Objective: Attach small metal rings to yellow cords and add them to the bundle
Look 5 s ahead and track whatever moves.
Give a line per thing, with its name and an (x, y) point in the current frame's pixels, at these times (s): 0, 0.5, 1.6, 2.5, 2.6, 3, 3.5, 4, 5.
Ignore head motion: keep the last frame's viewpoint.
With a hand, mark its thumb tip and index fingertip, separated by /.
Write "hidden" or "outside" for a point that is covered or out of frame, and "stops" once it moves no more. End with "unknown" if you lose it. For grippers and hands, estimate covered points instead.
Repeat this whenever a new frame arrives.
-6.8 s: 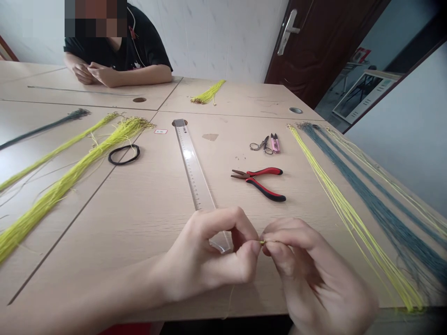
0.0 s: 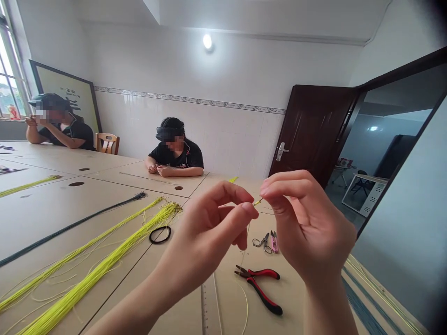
yellow cord with small metal hook: (257, 201) (256, 202) (261, 217) (263, 229) (264, 230) (263, 232) (258, 233) (261, 234) (260, 229)
left hand: (254, 202)/(254, 208) (254, 211)/(254, 223) (266, 234)/(258, 248) (263, 242)/(261, 257) (261, 240)/(260, 259) (265, 233)/(255, 258) (260, 233)/(247, 257) (271, 237)/(251, 259) (262, 229)/(253, 259)
right hand: (271, 194)/(263, 202) (270, 207)/(263, 206) (272, 221)/(267, 224) (267, 228)/(272, 242) (266, 229)/(274, 245) (270, 229)/(275, 247) (266, 238)/(264, 244) (270, 238)/(265, 244) (275, 232)/(278, 244)

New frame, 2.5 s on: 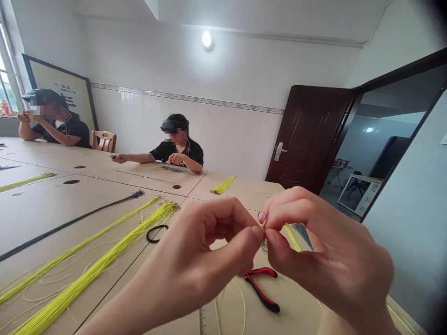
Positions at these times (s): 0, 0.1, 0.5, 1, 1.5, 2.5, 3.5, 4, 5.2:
left hand: (263, 240)/(261, 255) (261, 238)/(260, 257) (265, 230)/(255, 255) (260, 230)/(247, 254) (271, 234)/(251, 257) (263, 226)/(253, 256) (252, 231)/(255, 248) (247, 227)/(252, 249) (255, 230)/(246, 261)
right hand: (267, 226)/(272, 239) (266, 226)/(274, 243) (270, 226)/(276, 244) (266, 235)/(265, 241) (271, 235)/(265, 241) (275, 230)/(279, 241) (267, 222)/(266, 232) (274, 222)/(269, 231) (265, 228)/(268, 239)

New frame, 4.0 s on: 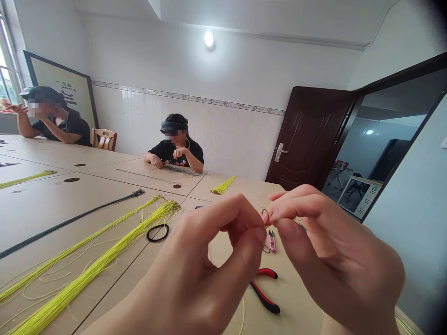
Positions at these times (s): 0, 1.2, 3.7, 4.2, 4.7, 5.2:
yellow cord with small metal hook: (265, 222) (266, 229) (267, 209) (298, 244) (321, 277) (327, 290)
red and black pliers: (260, 284) (260, 284) hidden (346, 281) (354, 284) (354, 292)
left hand: (253, 227)/(258, 250) (261, 231)/(253, 262) (272, 214)/(267, 233) (305, 245)/(295, 272) (324, 274)/(313, 304) (326, 284)/(321, 315)
right hand: (280, 223)/(276, 232) (270, 228)/(275, 240) (265, 264)/(263, 252) (338, 271)/(330, 269) (344, 277)/(340, 277) (339, 282)/(344, 290)

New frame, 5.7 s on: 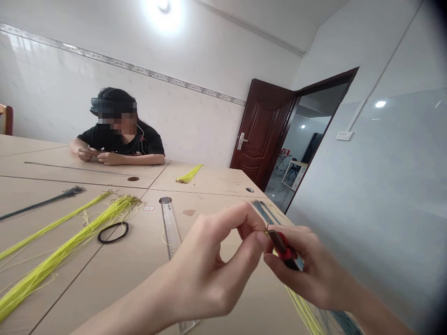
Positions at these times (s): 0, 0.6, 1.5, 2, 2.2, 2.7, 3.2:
yellow cord with small metal hook: (267, 231) (247, 245) (258, 219) (262, 221) (262, 221) (238, 194) (238, 205)
red and black pliers: (284, 249) (279, 247) (282, 244) (252, 250) (241, 252) (217, 256) (217, 256)
left hand: (262, 231)/(262, 256) (265, 233)/(231, 264) (256, 220)/(255, 240) (259, 224)/(258, 239) (258, 225)/(257, 240) (231, 201)/(235, 214) (227, 210)/(230, 224)
right hand: (267, 255)/(285, 264) (257, 253)/(273, 268) (261, 239)/(270, 251) unknown

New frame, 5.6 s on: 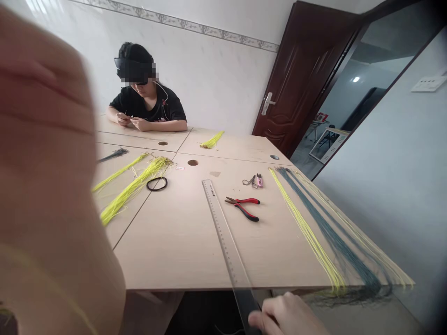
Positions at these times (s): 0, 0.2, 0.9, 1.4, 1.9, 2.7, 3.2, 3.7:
yellow cord with small metal hook: hidden (198, 197) (221, 240) (227, 246) (229, 252) (229, 253) (227, 249) (222, 246)
clear plastic ruler: (226, 242) (234, 241) (277, 237) (265, 243) (261, 242) (264, 243) (265, 245) (222, 235)

